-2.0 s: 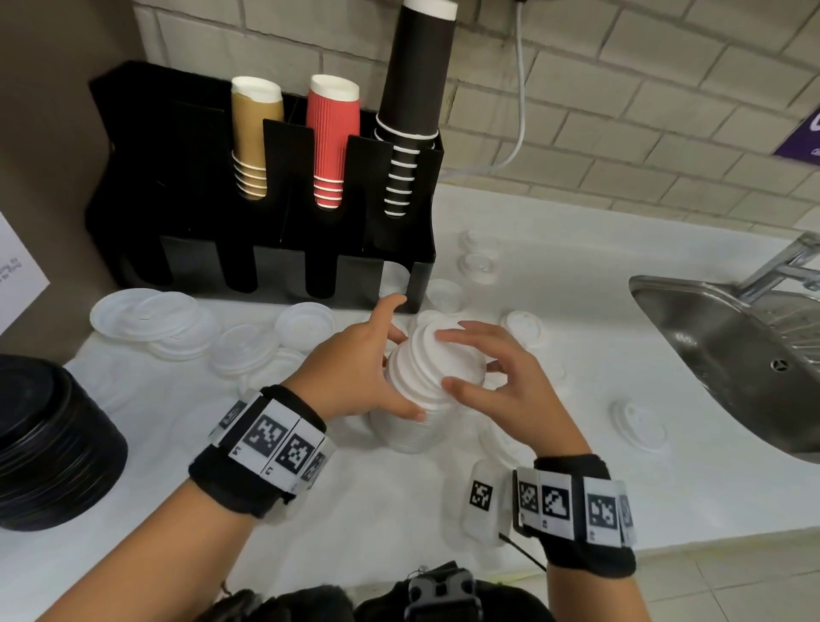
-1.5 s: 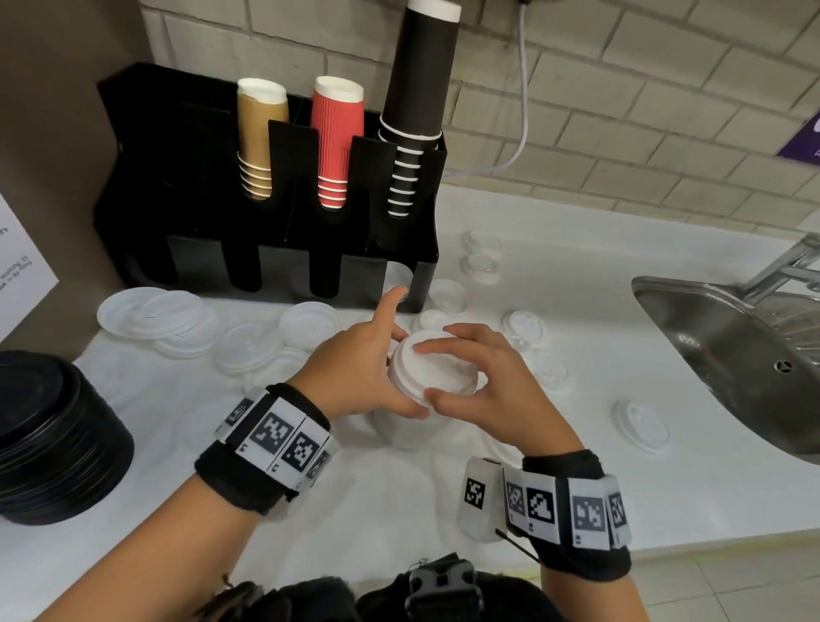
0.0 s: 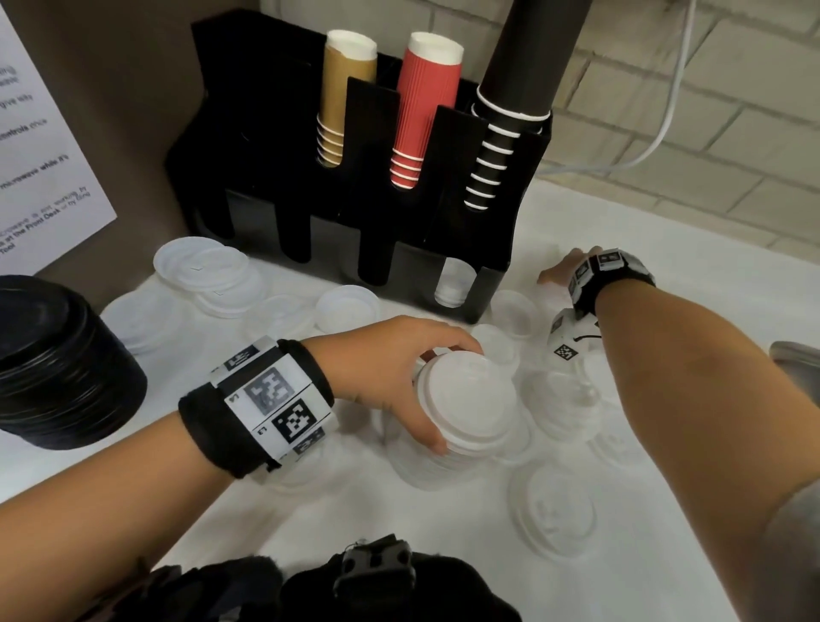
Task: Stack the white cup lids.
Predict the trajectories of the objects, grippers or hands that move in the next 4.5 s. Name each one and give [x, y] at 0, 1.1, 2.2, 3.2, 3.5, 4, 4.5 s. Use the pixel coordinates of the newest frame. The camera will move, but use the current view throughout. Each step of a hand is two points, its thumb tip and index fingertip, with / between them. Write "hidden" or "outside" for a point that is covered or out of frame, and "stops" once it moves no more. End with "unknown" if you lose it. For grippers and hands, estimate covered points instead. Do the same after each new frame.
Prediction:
tall stack of white lids: [455, 421] [450, 424] [433, 439] [451, 430] [447, 432] [440, 345] [169, 180]
white cup lid: hidden [565, 276] [460, 397] hidden hidden hidden hidden
left hand: [447, 447]/[484, 361] [444, 447]/[486, 366] [451, 469]/[475, 340] [449, 363]/[437, 378] [450, 351]/[455, 404] [436, 303]/[456, 306] [56, 54]/[219, 126]
right hand: [537, 283]/[566, 270] [582, 252]/[570, 249] [433, 427]/[441, 363] [477, 400]/[488, 399] [469, 400]/[474, 402] [462, 330]/[469, 321] [293, 283]/[307, 300]

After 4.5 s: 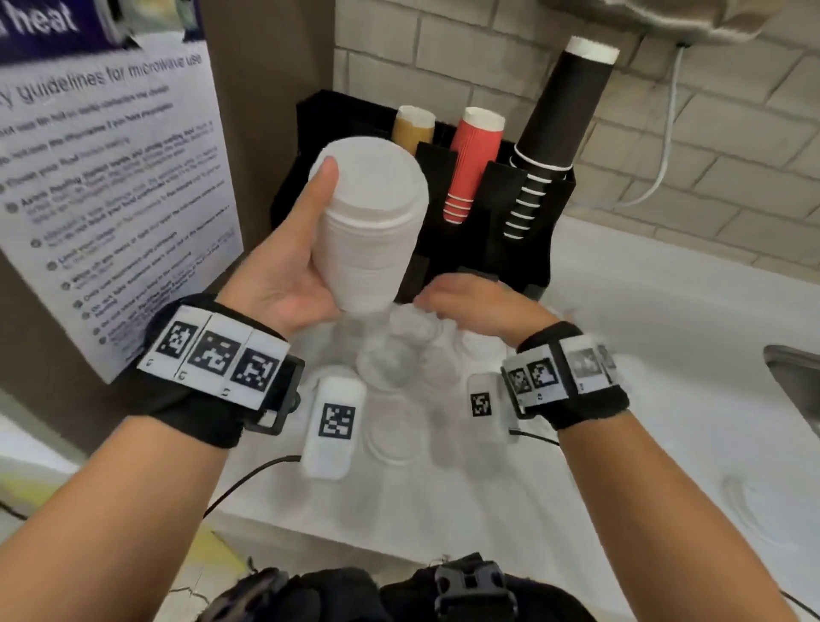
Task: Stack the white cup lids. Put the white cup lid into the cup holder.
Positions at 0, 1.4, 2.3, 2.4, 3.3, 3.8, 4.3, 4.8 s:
tall stack of white lids: [368, 224] [291, 139] [343, 188] [357, 196] [315, 285] [289, 322] [279, 311] [283, 310]
left hand: [336, 155]/[393, 189] [246, 70]/[315, 119] [318, 132]/[367, 174] [331, 141]/[378, 184] [340, 201]/[314, 243] [335, 239]/[295, 274] [318, 237]/[280, 287] [320, 238]/[287, 267]
right hand: [407, 296]/[410, 310] [283, 329]/[265, 300] [404, 336]/[379, 271] [392, 297]/[392, 214] [323, 320]/[343, 280] [287, 358]/[319, 315] [275, 344]/[298, 290] [286, 339]/[303, 279]

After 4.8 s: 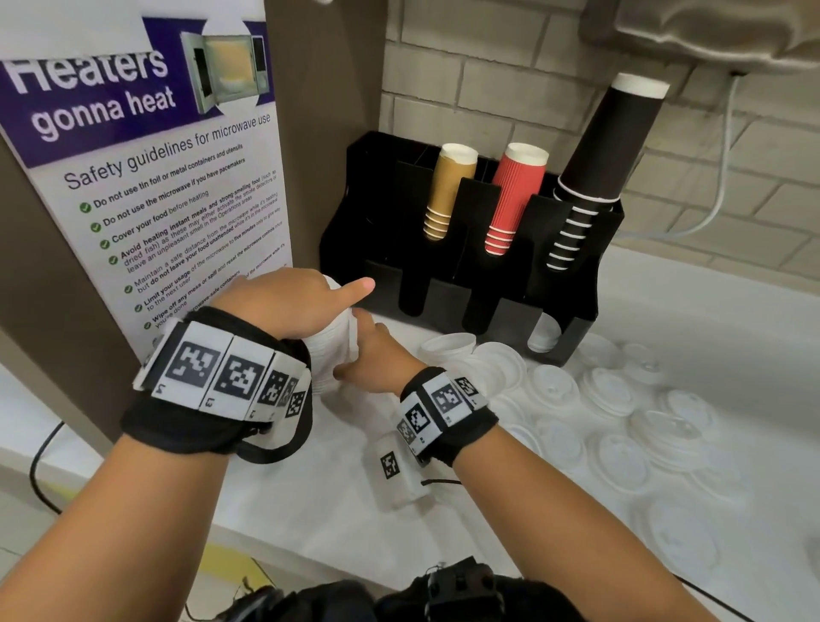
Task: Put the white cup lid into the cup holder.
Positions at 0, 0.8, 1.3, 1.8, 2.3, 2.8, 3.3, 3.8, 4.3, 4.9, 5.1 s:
tall stack of white lids: [333, 344] [310, 322] stops
short stack of white lids: [543, 333] [543, 331] [543, 330] [513, 304] [491, 325] [417, 300] [403, 317] [443, 331] [446, 329] [414, 326] [405, 326]
white cup lid: hidden [458, 391] [458, 391] [458, 391] [458, 391] [458, 391] [451, 379] [461, 332] [458, 331] hidden hidden
white cup lid: hidden hidden hidden hidden hidden hidden hidden [455, 395] [455, 395] [449, 392] [468, 375]
left hand: [371, 276]/[337, 301] [465, 308]/[480, 308] [445, 300]/[462, 300] [531, 355]/[503, 244] [515, 341]/[511, 281] [434, 315]/[425, 270] [419, 298]/[420, 276] [443, 292]/[464, 288] [443, 280]/[465, 287] [425, 304]/[423, 288] [421, 298]/[417, 289]
right hand: [333, 370]/[349, 311] [528, 300]/[537, 298] [531, 307]/[539, 297] [504, 296]/[493, 284] [487, 329]/[489, 297] [467, 353]/[466, 325] [454, 404]/[434, 348] [446, 351]/[463, 302] [443, 353]/[457, 298] [454, 387]/[467, 350] [486, 361]/[475, 343]

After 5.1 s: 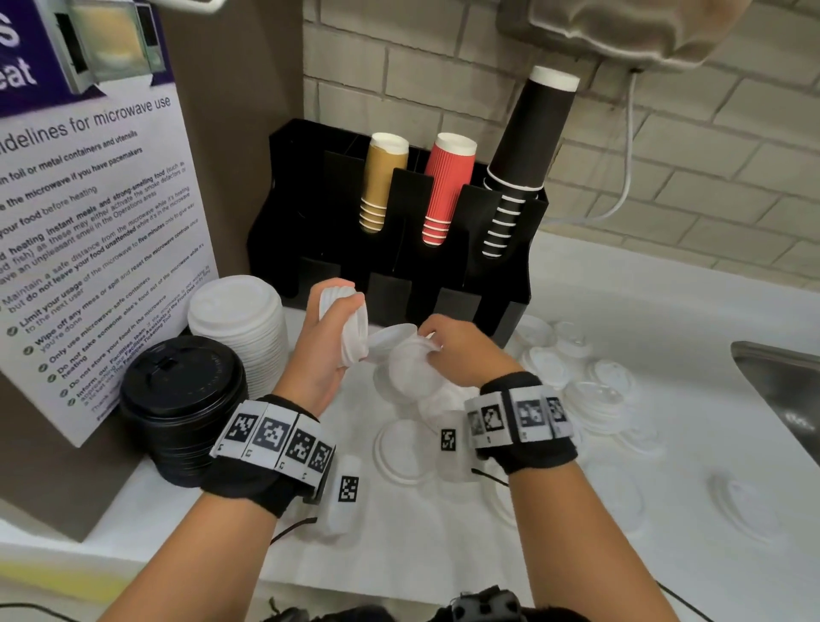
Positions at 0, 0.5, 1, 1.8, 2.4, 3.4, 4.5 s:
short stack of white lids: [345, 324] [381, 332] [391, 329] [357, 319] [354, 316] [402, 333] [364, 333]
white cup lid: [414, 367] [400, 333] [406, 331] hidden hidden hidden hidden
white cup lid: [406, 450] [406, 450] [406, 450] [395, 445] [414, 362] [422, 337] hidden
white cup lid: hidden hidden hidden [419, 365] hidden hidden [409, 348]
left hand: [360, 293]/[355, 285] [392, 294]/[404, 293] [389, 280]/[409, 285] [375, 293]/[367, 278] [372, 282]/[363, 275] [417, 297]/[421, 288] [388, 308]/[373, 293]
right hand: [430, 352]/[418, 335] [407, 324]/[412, 280] [395, 351]/[401, 294] [407, 490]/[384, 417] [403, 376]/[409, 324] [412, 352]/[423, 298] [417, 312]/[417, 312]

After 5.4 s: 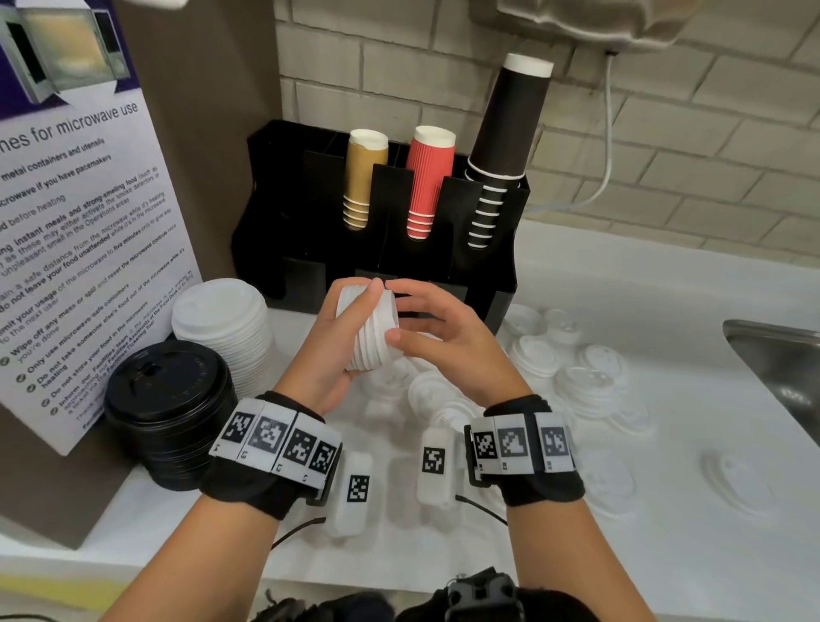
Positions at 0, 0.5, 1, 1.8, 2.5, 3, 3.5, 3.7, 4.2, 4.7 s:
short stack of white lids: [366, 327] [352, 323] [316, 303] [360, 320] [383, 325] [369, 319] [377, 325] [389, 329] [398, 326] [403, 329]
white cup lid: hidden [388, 376] [359, 352] [387, 320] [404, 326] hidden hidden hidden hidden hidden
white cup lid: hidden hidden hidden hidden [457, 427] [457, 427] [452, 417] [458, 359] [434, 327] [433, 329]
left hand: [377, 283]/[383, 279] [380, 292]/[372, 279] [333, 272]/[313, 258] [378, 291]/[364, 274] [400, 292]/[396, 281] [393, 304]/[372, 274] [402, 309]/[383, 281] [414, 314]/[395, 284] [418, 306]/[404, 280] [421, 302]/[412, 282]
right hand: [388, 331]/[387, 283] [365, 328]/[370, 284] [366, 347]/[384, 350] [382, 336]/[387, 283] [405, 329]/[405, 285] [420, 365]/[412, 339] [471, 393]/[457, 385] [481, 334]/[486, 341] [436, 315]/[428, 285] [437, 327]/[429, 287]

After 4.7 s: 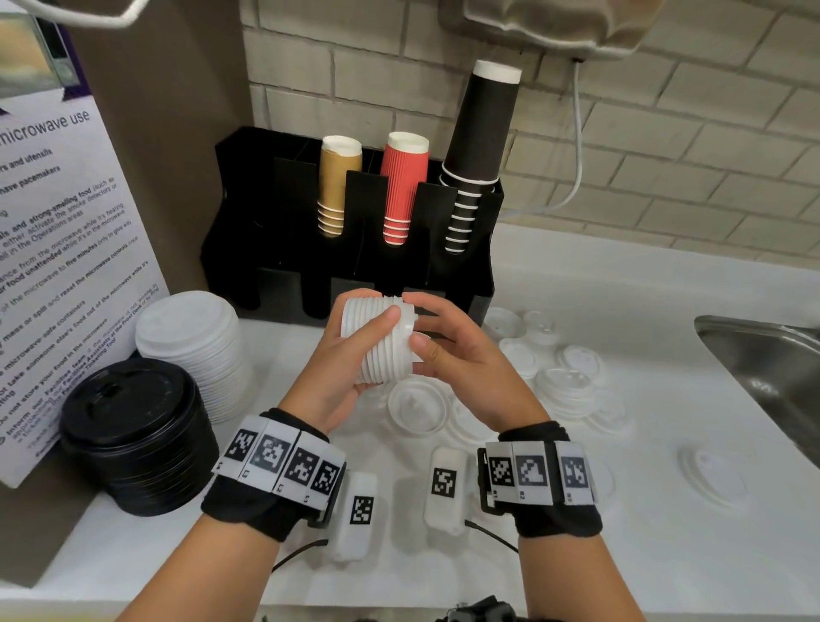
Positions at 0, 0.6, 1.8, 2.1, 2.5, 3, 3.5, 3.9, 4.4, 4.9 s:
short stack of white lids: [377, 339] [340, 327] [361, 334] [349, 328] [359, 324] [369, 332] [326, 319] [303, 324] [332, 328] [371, 336]
white cup lid: [418, 407] [416, 405] [404, 346] [386, 338] [403, 325] [402, 332] hidden hidden hidden hidden
white cup lid: [366, 389] [366, 389] [366, 389] [366, 389] [366, 389] [366, 389] [366, 389] [356, 391] [372, 328] [400, 338]
left hand: [394, 311]/[386, 290] [361, 307]/[336, 283] [391, 316]/[359, 288] [373, 307]/[347, 279] [384, 307]/[362, 274] [397, 305]/[377, 280] [351, 294]/[321, 272] [327, 301]/[293, 276] [357, 309]/[326, 281] [391, 319]/[373, 289]
right hand: [411, 336]/[403, 295] [419, 394]/[430, 361] [408, 317]/[413, 316] [393, 336]/[391, 293] [404, 338]/[411, 291] [402, 341]/[401, 292] [362, 314]/[350, 308] [364, 412]/[338, 371] [380, 324]/[372, 296] [402, 334]/[397, 298]

